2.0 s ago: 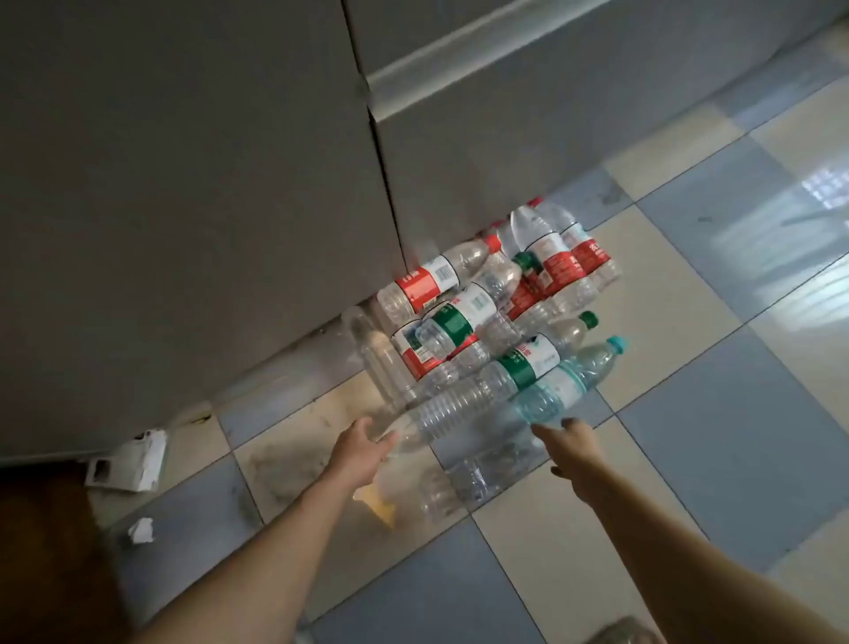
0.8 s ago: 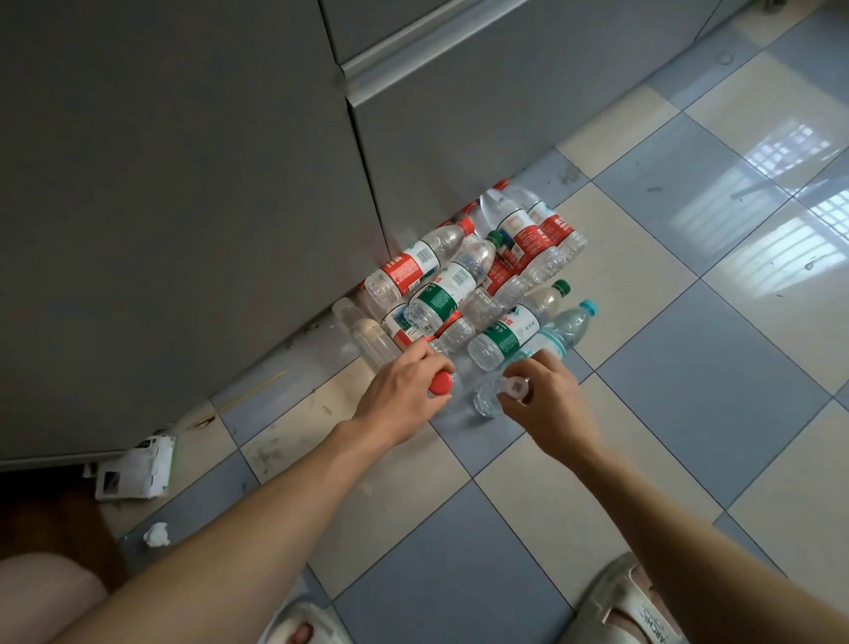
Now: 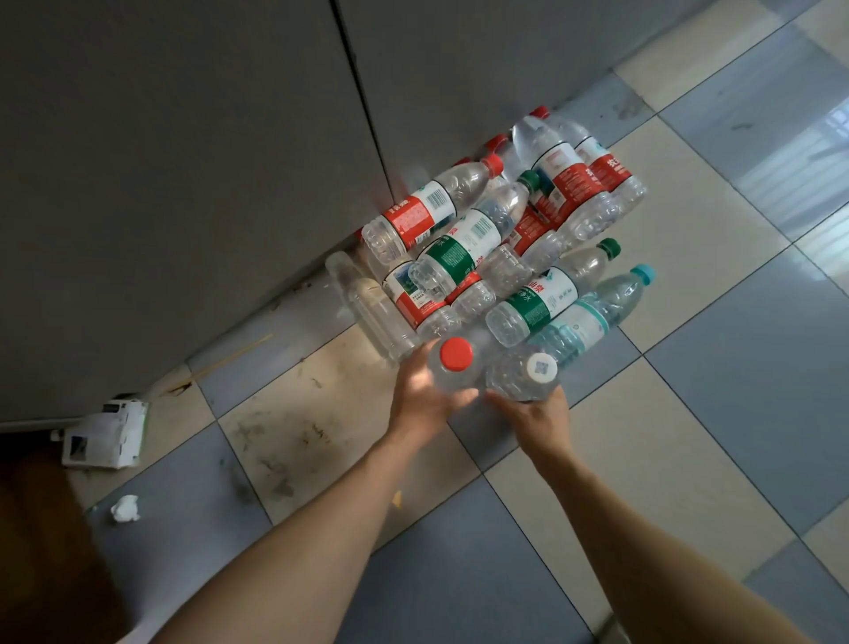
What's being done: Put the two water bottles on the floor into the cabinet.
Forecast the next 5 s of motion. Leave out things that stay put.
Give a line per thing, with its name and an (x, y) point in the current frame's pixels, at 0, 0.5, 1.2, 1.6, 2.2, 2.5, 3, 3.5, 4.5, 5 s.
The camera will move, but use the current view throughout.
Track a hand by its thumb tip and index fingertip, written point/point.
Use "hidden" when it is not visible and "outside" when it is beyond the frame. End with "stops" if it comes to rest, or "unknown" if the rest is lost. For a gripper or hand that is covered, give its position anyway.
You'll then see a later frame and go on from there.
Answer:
unlabeled clear bottle with red cap: (451, 367) (426, 315) hidden hidden hidden hidden hidden hidden hidden hidden
faceted clear bottle with white cap: (523, 376) (560, 316) hidden hidden hidden hidden hidden hidden hidden hidden
left hand: (482, 393)/(466, 341) (464, 385)/(431, 361) unknown
right hand: (483, 396)/(513, 366) (505, 361)/(549, 309) unknown

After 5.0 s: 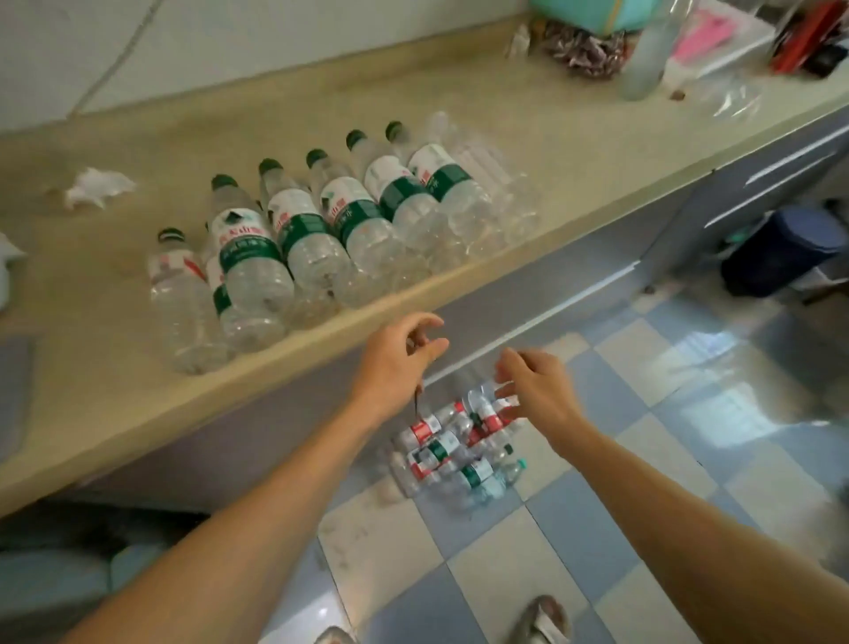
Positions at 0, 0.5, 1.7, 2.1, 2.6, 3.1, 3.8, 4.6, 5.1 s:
green-label bottle with green cap: (483, 469) (483, 469) (497, 479) (515, 464) (514, 462) (507, 461) (498, 457) outside hidden
pale blue bottle with turquoise cap: (497, 483) (497, 483) (510, 493) (534, 461) (536, 452) (534, 446) (540, 453) outside hidden
left hand: (442, 337)/(444, 326) (480, 437)/(476, 434) (511, 473)/(502, 461) (525, 457)/(516, 437) (521, 468)/(514, 445) (513, 477)/(503, 456) (513, 475)/(496, 456) outside unknown
right hand: (504, 348)/(496, 375) (522, 440)/(519, 443) (529, 462)/(533, 462) (539, 439)/(548, 436) (532, 450)/(542, 437) (520, 462)/(532, 447) (524, 470)/(536, 453) (361, 65)/(399, 9) unknown

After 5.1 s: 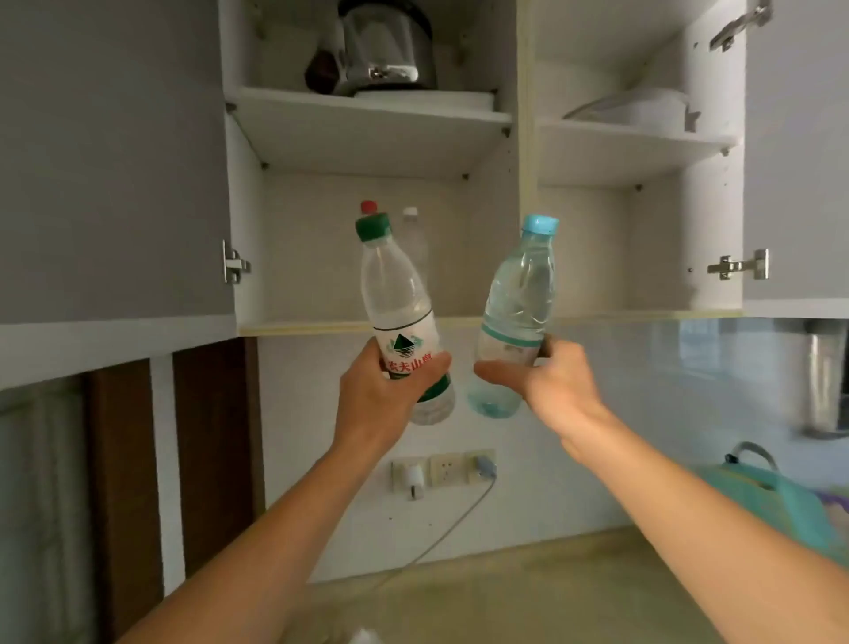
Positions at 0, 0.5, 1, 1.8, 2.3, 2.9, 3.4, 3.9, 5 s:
green-label bottle with green cap: (403, 321) (397, 236) (394, 255) stops
pale blue bottle with turquoise cap: (513, 320) (466, 246) (448, 261) stops
left hand: (445, 359)/(418, 341) (423, 263)/(400, 262) (417, 277)/(393, 277) (413, 269)/(393, 261) (521, 412)/(500, 441) outside outside outside outside
right hand: (475, 367)/(496, 352) (445, 275)/(461, 262) (437, 284)/(445, 274) (469, 287)/(486, 266) (582, 463)/(600, 473) outside outside outside outside

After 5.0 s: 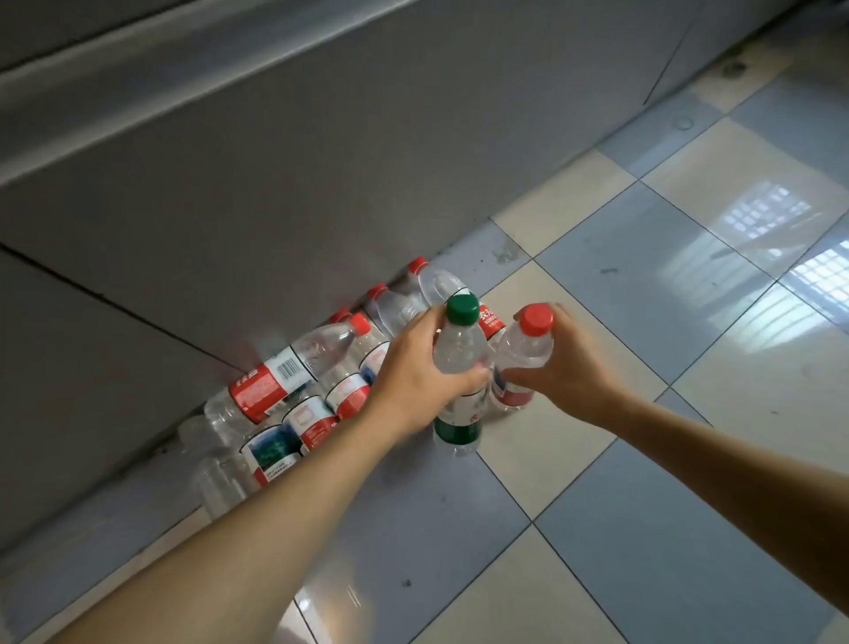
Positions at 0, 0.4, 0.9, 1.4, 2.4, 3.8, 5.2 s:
green-label bottle with green cap: (459, 378) (466, 398) (473, 409) (442, 392) hidden hidden hidden
red-label bottle with red cap: (520, 359) (539, 378) (533, 369) (549, 359) hidden hidden hidden
left hand: (490, 370)/(472, 319) (495, 424)/(470, 368) (492, 435)/(466, 388) (485, 420)/(447, 384) unknown
right hand: (498, 372)/(515, 321) (512, 402)/(540, 343) (504, 408)/(510, 365) (510, 405)/(527, 352) unknown

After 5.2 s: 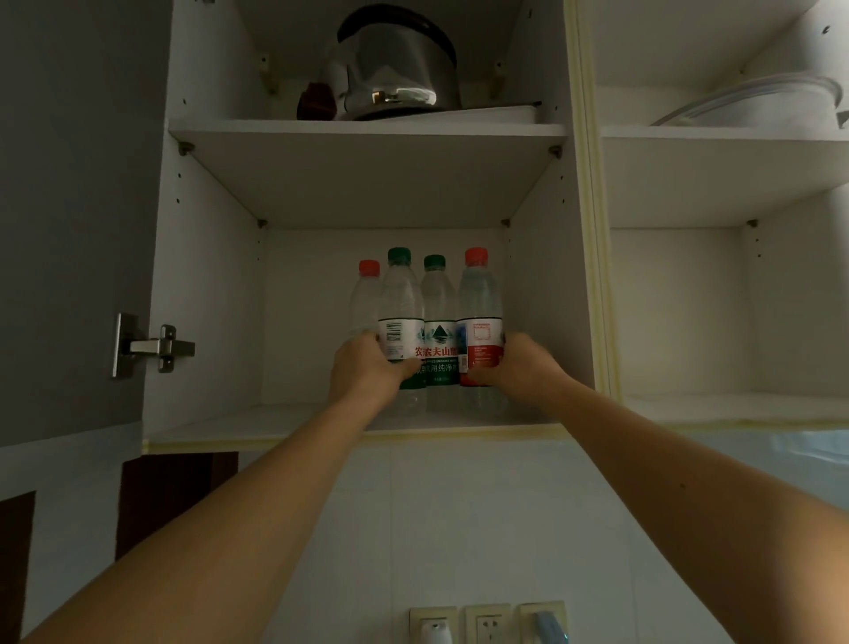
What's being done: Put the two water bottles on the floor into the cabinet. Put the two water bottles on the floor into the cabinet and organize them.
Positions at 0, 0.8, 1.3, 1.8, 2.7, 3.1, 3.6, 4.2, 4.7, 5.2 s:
left hand: (418, 359)/(387, 339) outside unknown
right hand: (466, 372)/(476, 361) outside unknown

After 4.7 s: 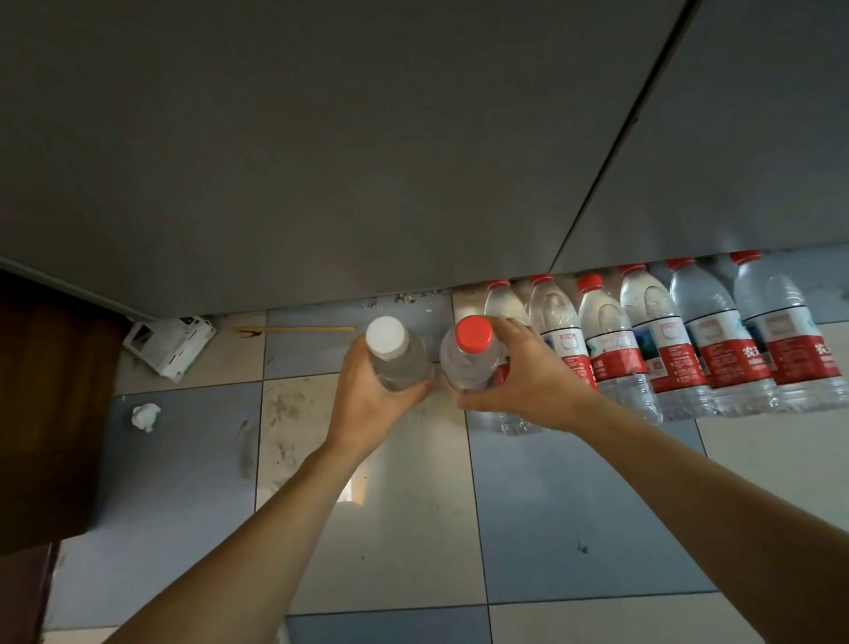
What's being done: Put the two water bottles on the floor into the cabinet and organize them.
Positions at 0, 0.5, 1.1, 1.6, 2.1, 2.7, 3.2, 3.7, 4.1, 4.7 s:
slim clear bottle with white cap: (397, 356) (397, 345) (347, 154) hidden hidden hidden hidden hidden hidden hidden
red-label bottle with red cap: (472, 356) (469, 336) hidden hidden hidden hidden hidden hidden hidden hidden
right hand: (455, 404)/(467, 324) (447, 376)/(464, 322) unknown

